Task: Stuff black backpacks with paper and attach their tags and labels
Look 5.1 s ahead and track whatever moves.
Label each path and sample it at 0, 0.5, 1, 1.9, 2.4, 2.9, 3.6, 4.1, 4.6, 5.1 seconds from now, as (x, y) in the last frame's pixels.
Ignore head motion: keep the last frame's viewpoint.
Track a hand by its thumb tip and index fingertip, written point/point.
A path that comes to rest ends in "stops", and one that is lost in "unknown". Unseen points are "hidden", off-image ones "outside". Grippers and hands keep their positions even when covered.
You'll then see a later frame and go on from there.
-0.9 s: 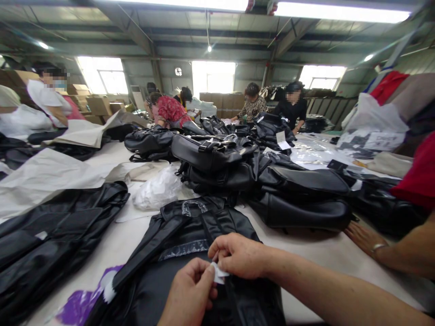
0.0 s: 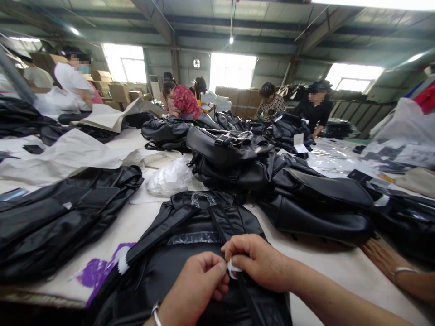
white paper strip: (232, 269) (230, 269) (229, 268) (226, 269) (224, 265) (226, 266) (224, 267) (224, 262) (225, 263) (231, 269)
right hand: (239, 263)/(230, 268) (237, 263)/(226, 268) (235, 263)/(224, 268) (232, 264)/(224, 269) (230, 263)/(221, 257) (232, 259)/(227, 266) (229, 257)/(229, 269) (233, 260)/(230, 268) (238, 263)/(235, 274) (236, 265)/(230, 269)

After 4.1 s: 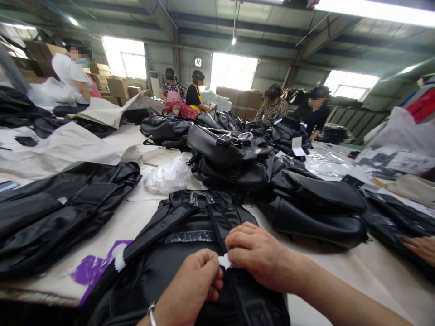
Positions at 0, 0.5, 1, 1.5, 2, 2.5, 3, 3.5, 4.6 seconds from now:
black backpack: (188, 260) (191, 256) (192, 257) (193, 256) (192, 257) (193, 257) (194, 257) (198, 255) (219, 272)
white paper strip: (225, 261) (226, 261) (231, 268) (228, 266) (229, 266) (231, 266) (227, 265) (234, 265) hidden
left hand: (222, 260)/(222, 271) (227, 260)/(222, 272) (235, 261)/(228, 280) (227, 265)/(224, 278) (226, 260)/(221, 277) (228, 259)/(218, 283) (223, 260)/(219, 275) (226, 261)/(221, 276) (266, 286)/(284, 272)
right hand: (234, 258)/(231, 266) (240, 261)/(236, 272) (237, 263)/(230, 267) (236, 263)/(231, 268) (242, 264)/(239, 275) (241, 262)/(241, 267) (240, 277)/(244, 280) (267, 260)/(254, 264) outside/(285, 311)

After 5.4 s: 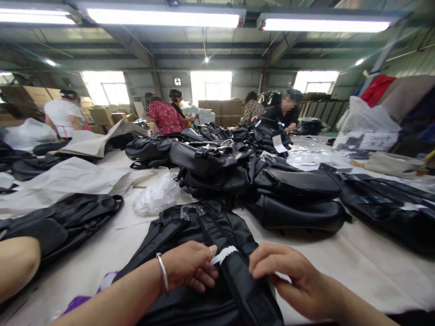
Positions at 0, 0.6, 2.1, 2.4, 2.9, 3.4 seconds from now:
black backpack: (192, 269) (192, 266) (198, 259) (199, 259) (196, 261) (192, 263)
white paper strip: (224, 254) (220, 260) hidden hidden hidden (231, 248)
left hand: (221, 247)/(217, 266) (219, 261)/(217, 270) (222, 259)/(227, 252) (227, 249)/(228, 253) (227, 253)/(226, 256) (226, 261)/(229, 258)
right hand: (270, 276)/(254, 279) (229, 258)/(234, 262) (234, 253)/(227, 251) (230, 254)/(228, 249) (230, 252)/(231, 254) (233, 251)/(224, 253)

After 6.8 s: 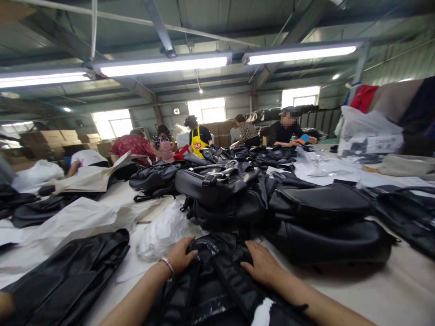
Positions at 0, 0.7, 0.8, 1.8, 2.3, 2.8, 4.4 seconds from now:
black backpack: (217, 290) (210, 270) (210, 269) hidden hidden (218, 268) hidden
black and white hang tags: hidden hidden hidden hidden hidden (168, 236) (157, 258)
left hand: (196, 254)/(197, 240) (192, 234)/(194, 235) (192, 231)/(193, 235) unknown

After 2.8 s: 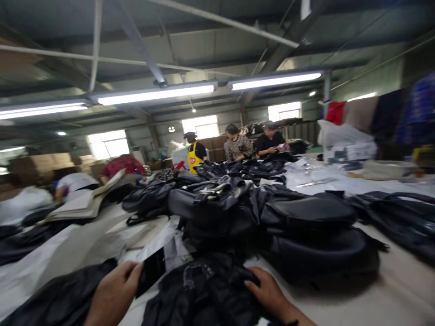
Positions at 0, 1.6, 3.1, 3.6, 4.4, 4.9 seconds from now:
black and white hang tags: (156, 266) (139, 292) outside outside outside outside
white QR code tag: hidden (210, 278) outside outside outside outside
left hand: (136, 271)/(135, 281) (96, 309)/(101, 310) outside unknown
right hand: (246, 284)/(244, 277) (262, 292)/(255, 288) (195, 291)/(191, 280) (189, 299)/(186, 287) (184, 308)/(180, 311) (203, 255)/(210, 251)

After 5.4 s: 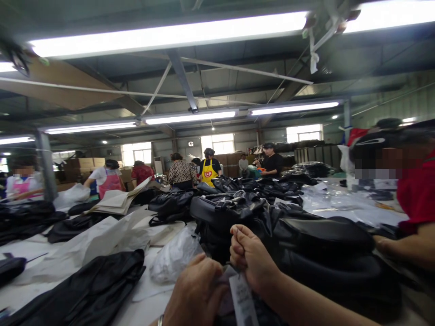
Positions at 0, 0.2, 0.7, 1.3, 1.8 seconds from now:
left hand: (219, 287)/(222, 285) (232, 294)/(229, 278) (239, 309)/(241, 297) (226, 290)/(227, 306) (225, 310)/(231, 305)
right hand: (234, 229)/(234, 233) (233, 223)/(232, 230) (218, 258)/(219, 233) (224, 298)/(209, 260) (225, 305)/(213, 272)

